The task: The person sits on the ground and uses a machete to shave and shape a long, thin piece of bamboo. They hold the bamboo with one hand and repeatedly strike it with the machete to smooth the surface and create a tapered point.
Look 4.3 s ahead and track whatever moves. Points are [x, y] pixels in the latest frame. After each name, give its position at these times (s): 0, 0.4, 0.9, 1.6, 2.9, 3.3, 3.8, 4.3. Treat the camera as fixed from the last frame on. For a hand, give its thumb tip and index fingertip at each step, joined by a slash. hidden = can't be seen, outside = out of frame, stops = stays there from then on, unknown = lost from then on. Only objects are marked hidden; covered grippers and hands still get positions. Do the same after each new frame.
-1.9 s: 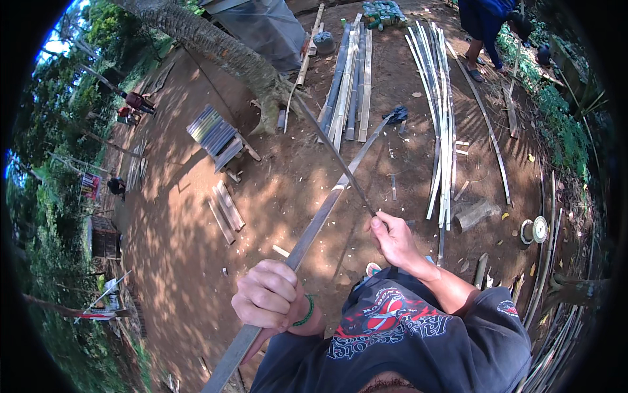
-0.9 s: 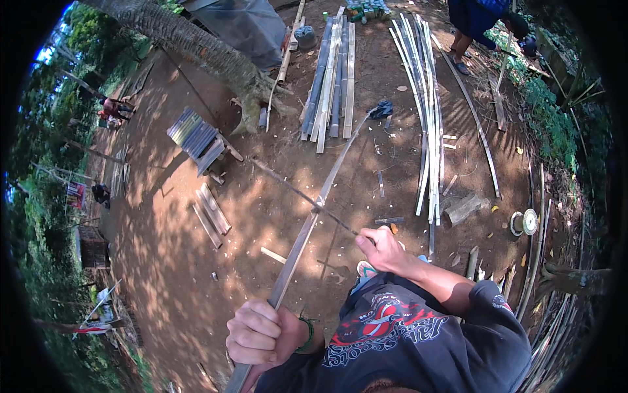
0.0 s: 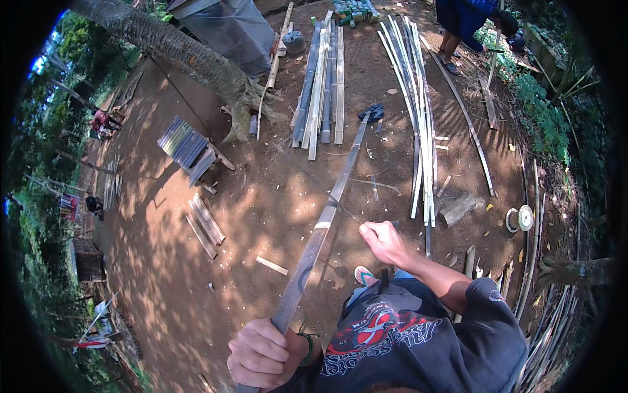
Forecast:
long bamboo strip: [322, 226] [323, 209] [338, 209] [332, 216] [363, 237] [366, 202] [360, 191] [368, 190]
machete: [330, 197] [336, 183] [346, 189] [450, 223] [352, 191] [369, 162] [346, 173] [348, 187]
left hand: outside/[277, 378] outside/[276, 382] outside/[292, 390] outside/[251, 370] outside/[311, 361] outside/[306, 379] outside/[305, 378] outside/[312, 385]
right hand: [361, 230]/[370, 239] [367, 212]/[376, 222] [372, 194]/[377, 203] [445, 236]/[449, 240] [374, 212]/[386, 225] [386, 184]/[395, 199] [376, 194]/[384, 203] [381, 193]/[388, 198]

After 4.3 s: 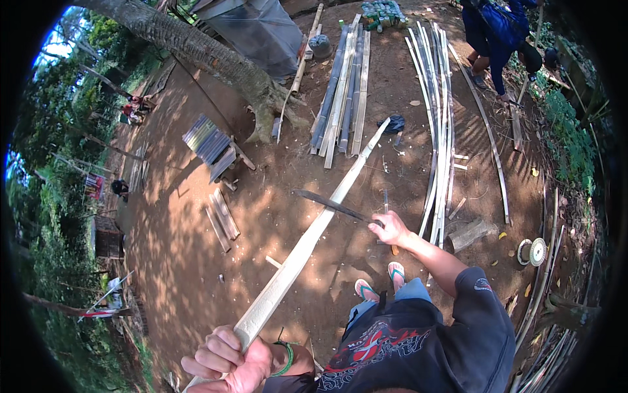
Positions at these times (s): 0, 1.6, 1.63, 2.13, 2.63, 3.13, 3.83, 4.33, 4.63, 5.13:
long bamboo strip: [311, 237] [293, 248] [294, 246] [307, 227] [295, 236] [309, 233] [296, 270] [279, 278] [269, 272] [258, 259]
machete: [341, 208] [328, 213] [342, 198] [367, 173] [364, 178] [427, 211] [303, 235] [328, 209] [326, 206] [292, 218]
left hand: [190, 392]/[217, 374] [168, 371]/[203, 353] [167, 372]/[203, 353] [169, 367]/[206, 354] [172, 357]/[208, 350] [183, 382]/[211, 352] [188, 371]/[218, 340] [190, 364]/[217, 337] [184, 358]/[211, 333] [172, 341]/[198, 318]
right hand: [371, 220]/[381, 225] [363, 218]/[372, 227] [371, 211]/[379, 221] [377, 189]/[389, 202] [375, 198]/[386, 209] [422, 212]/[428, 223] [351, 271]/[361, 275] [352, 251]/[364, 264] [348, 251]/[360, 264] [330, 250]/[346, 259]

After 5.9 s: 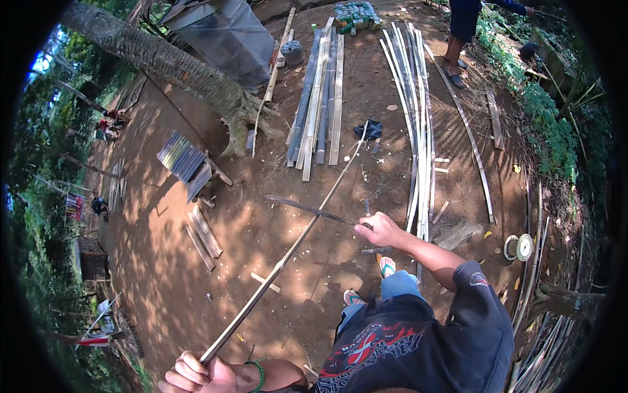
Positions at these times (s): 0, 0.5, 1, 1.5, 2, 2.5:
long bamboo strip: [286, 257] [295, 243] [310, 253] [285, 307] [286, 333] [320, 296]
machete: [322, 213] [357, 182] [346, 174] [310, 248] [296, 290] [318, 277]
left hand: outside outside outside outside outside/[230, 388] outside/[243, 390]
right hand: [360, 220]/[369, 226] [380, 197]/[388, 207] [340, 191]/[344, 202] [298, 275]/[299, 280] [329, 322]/[344, 319] [360, 304]/[371, 306]

